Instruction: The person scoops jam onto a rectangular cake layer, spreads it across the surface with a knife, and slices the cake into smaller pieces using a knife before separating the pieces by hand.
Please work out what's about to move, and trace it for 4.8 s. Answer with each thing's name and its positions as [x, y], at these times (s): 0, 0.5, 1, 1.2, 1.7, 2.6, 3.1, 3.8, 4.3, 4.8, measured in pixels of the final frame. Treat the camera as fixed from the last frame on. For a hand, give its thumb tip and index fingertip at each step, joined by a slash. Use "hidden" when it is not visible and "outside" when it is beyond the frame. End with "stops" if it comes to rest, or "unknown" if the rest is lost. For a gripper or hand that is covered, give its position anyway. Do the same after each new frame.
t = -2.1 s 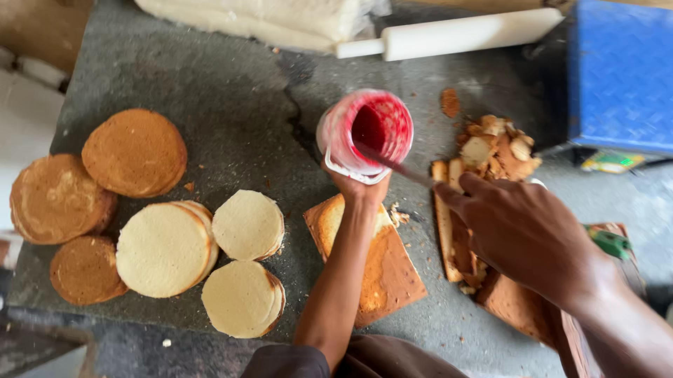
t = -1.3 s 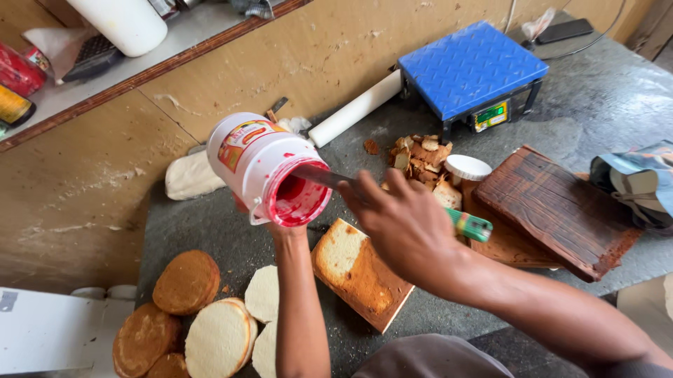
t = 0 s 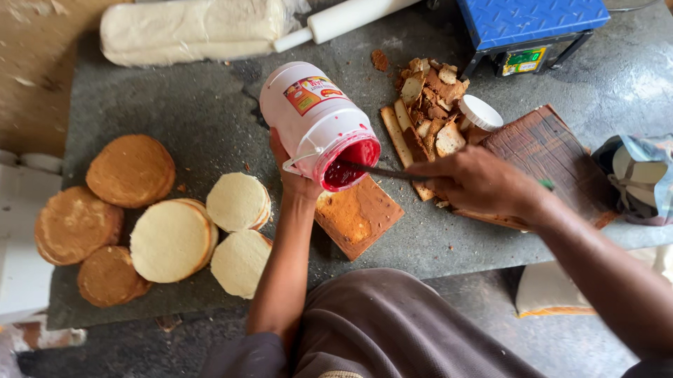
white plastic jam jar: [318, 124] [312, 126] [323, 129] [317, 127] [299, 115] [270, 123] stops
long knife with green handle: [415, 177] [421, 195] [410, 217] [410, 223] [408, 215] [401, 200] [405, 200] [415, 199] [382, 216] [409, 200]
rectangular cake layer: [352, 213] [352, 213] [352, 213] [352, 213] [352, 213] [348, 203] [358, 194] [360, 194] [361, 187] [359, 188]
left hand: [270, 136]/[303, 109] [268, 134]/[301, 112] [282, 139]/[315, 115] [276, 140]/[311, 114] [260, 120]/[292, 99] [310, 185]/[311, 193] [304, 133]/[298, 133] [322, 204]/[315, 206] [321, 212]/[310, 202] [321, 218]/[310, 205]
right hand: [431, 186]/[406, 171] [449, 210]/[434, 190] [424, 225]/[408, 213] [426, 235]/[412, 229] [436, 240]/[426, 221] [410, 220]/[404, 211] [417, 225]/[413, 207] [420, 210]/[418, 199] [391, 236]/[393, 224] [418, 220]/[419, 212]

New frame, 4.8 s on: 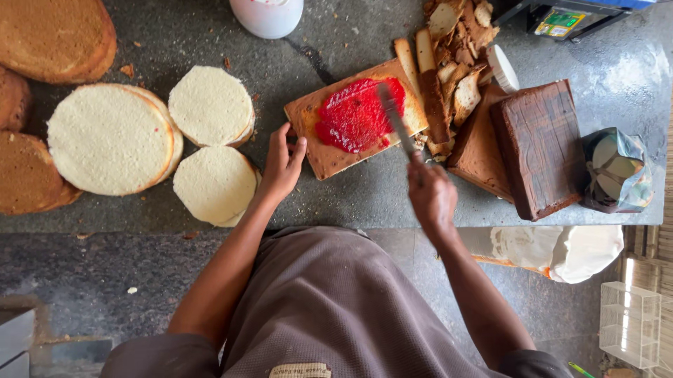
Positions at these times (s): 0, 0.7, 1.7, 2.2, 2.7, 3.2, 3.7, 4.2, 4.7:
long knife with green handle: [407, 145] [375, 164] [391, 181] outside [393, 125] [357, 163] [383, 162] [419, 117] [375, 154]
left hand: [303, 142]/[290, 123] [298, 141]/[288, 125] [302, 136]/[290, 121] [303, 142]/[291, 127] [311, 140]/[293, 125] [299, 128]/[295, 123] [298, 128]/[295, 121] [295, 127]/[289, 122] [291, 119]/[288, 117]
right hand: [411, 169]/[413, 160] [383, 188]/[381, 180] [397, 189]/[390, 190] [345, 29]/outside [405, 147]/[400, 126] [367, 184]/[361, 169] [385, 173]/[386, 162] [423, 145]/[428, 127] [390, 164]/[372, 160]

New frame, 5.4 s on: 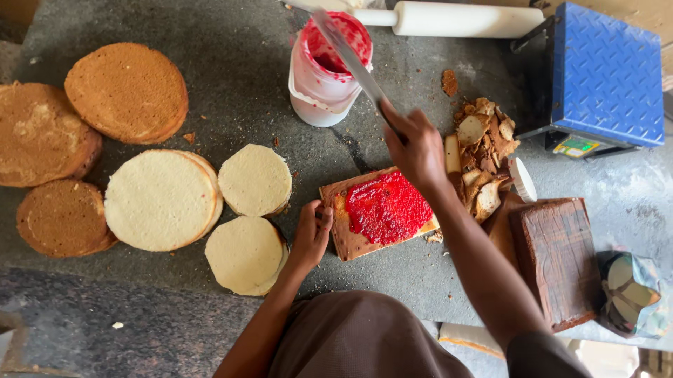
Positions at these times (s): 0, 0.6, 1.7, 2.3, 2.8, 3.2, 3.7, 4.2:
long knife with green handle: [376, 94] [414, 181] [432, 219] [387, 250] [438, 238] [379, 242] [375, 247] [362, 250]
rectangular cake layer: [379, 211] [378, 206] [382, 206] [385, 204] [383, 207] [385, 200] [392, 199] [392, 199]
left hand: [329, 213]/[321, 202] [329, 214]/[323, 204] [330, 217]/[323, 204] [329, 211]/[321, 201] [325, 210]/[321, 205] [324, 207]/[322, 201] [313, 201]/[318, 190] [295, 195]/[305, 187]
right hand: [389, 125]/[387, 102] [427, 214]/[424, 188] [431, 243]/[430, 238] [397, 275]/[392, 260] [442, 249]/[442, 239] [388, 267]/[387, 253] [378, 271]/[378, 254] [367, 275]/[368, 262]

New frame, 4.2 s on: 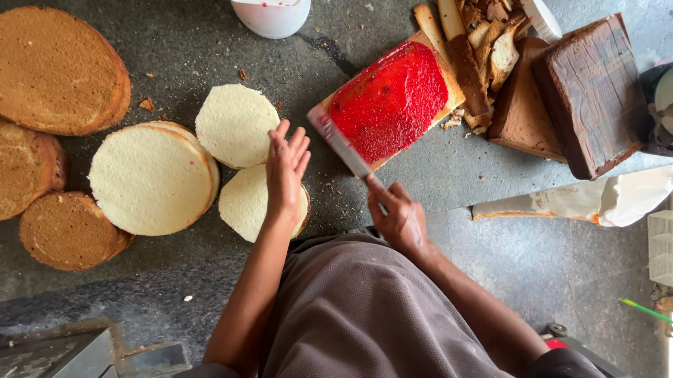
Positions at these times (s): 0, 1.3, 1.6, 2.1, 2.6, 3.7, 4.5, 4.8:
long knife with green handle: [364, 172] [408, 197] [428, 133] [444, 118] [391, 195] [423, 130] [454, 98] [453, 87]
rectangular cake layer: [387, 102] [387, 102] [387, 102] [380, 129] [375, 119] stops
left hand: [270, 134]/[283, 120] [279, 157]/[280, 142] [296, 147]/[292, 138] [315, 136]/[314, 131] [289, 141]/[309, 143] [288, 137]/[303, 133] [298, 140]/[302, 133] [295, 144]/[301, 135]
right hand: [374, 196]/[373, 183] [416, 219]/[412, 200] [427, 159]/[427, 142] [455, 146]/[455, 132] [405, 200]/[387, 195] [428, 146]/[419, 120] [454, 113]/[454, 97] [454, 107]/[454, 92]

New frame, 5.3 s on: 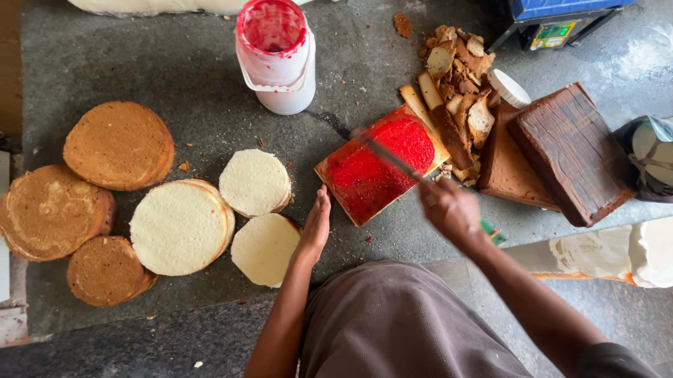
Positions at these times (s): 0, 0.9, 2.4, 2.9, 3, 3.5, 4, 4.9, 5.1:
long knife with green handle: [421, 181] [368, 158] [408, 185] [400, 187] [380, 207] [402, 171] [423, 142] [416, 175] [415, 199]
left hand: [320, 193]/[320, 187] [323, 186]/[330, 181] [330, 196]/[311, 189] [359, 223]/[310, 188] [355, 223]/[306, 188] [368, 232]/[310, 188] [364, 240]/[316, 185] [308, 154]/[254, 147] [308, 141]/[259, 126]
right hand: [436, 187]/[431, 170] [373, 171]/[371, 157] [412, 201]/[408, 195] [404, 196]/[400, 197] [392, 219]/[386, 206] [410, 188]/[407, 181] [422, 170]/[434, 154] [421, 207]/[425, 180] [421, 226]/[423, 202]

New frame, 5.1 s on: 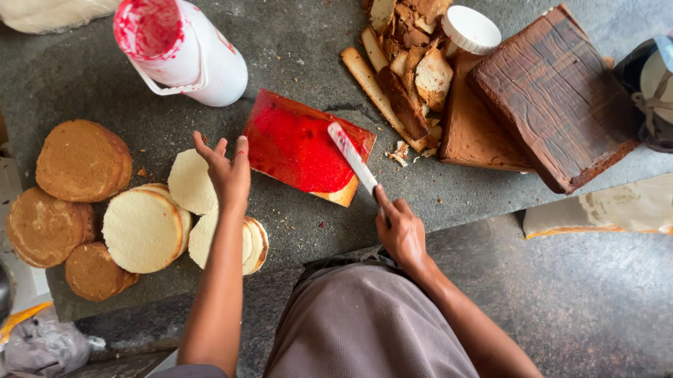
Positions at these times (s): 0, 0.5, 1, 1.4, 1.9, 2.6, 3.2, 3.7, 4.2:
long knife with green handle: [371, 184] [388, 200] [388, 226] [393, 197] [404, 173] [397, 200] [395, 191] [394, 175] [372, 135]
rectangular cake layer: [308, 147] [296, 148] [299, 139] [309, 162] [322, 159] [338, 192] [337, 186] [335, 180] [319, 142]
left hand: [242, 140]/[193, 133] [232, 116]/[201, 113] [239, 106]/[210, 101] [265, 180]/[226, 185] [273, 141]/[250, 125] [296, 218]/[291, 208] [306, 215]/[285, 208] [344, 255]/[291, 210] [273, 200]/[229, 200]
right hand: [381, 213]/[380, 186] [403, 231]/[398, 205] [408, 243]/[393, 229] [411, 222]/[402, 204] [402, 191]/[404, 181] [381, 207]/[381, 182] [380, 192]/[382, 170] [414, 207]/[411, 190] [396, 166]/[388, 144]

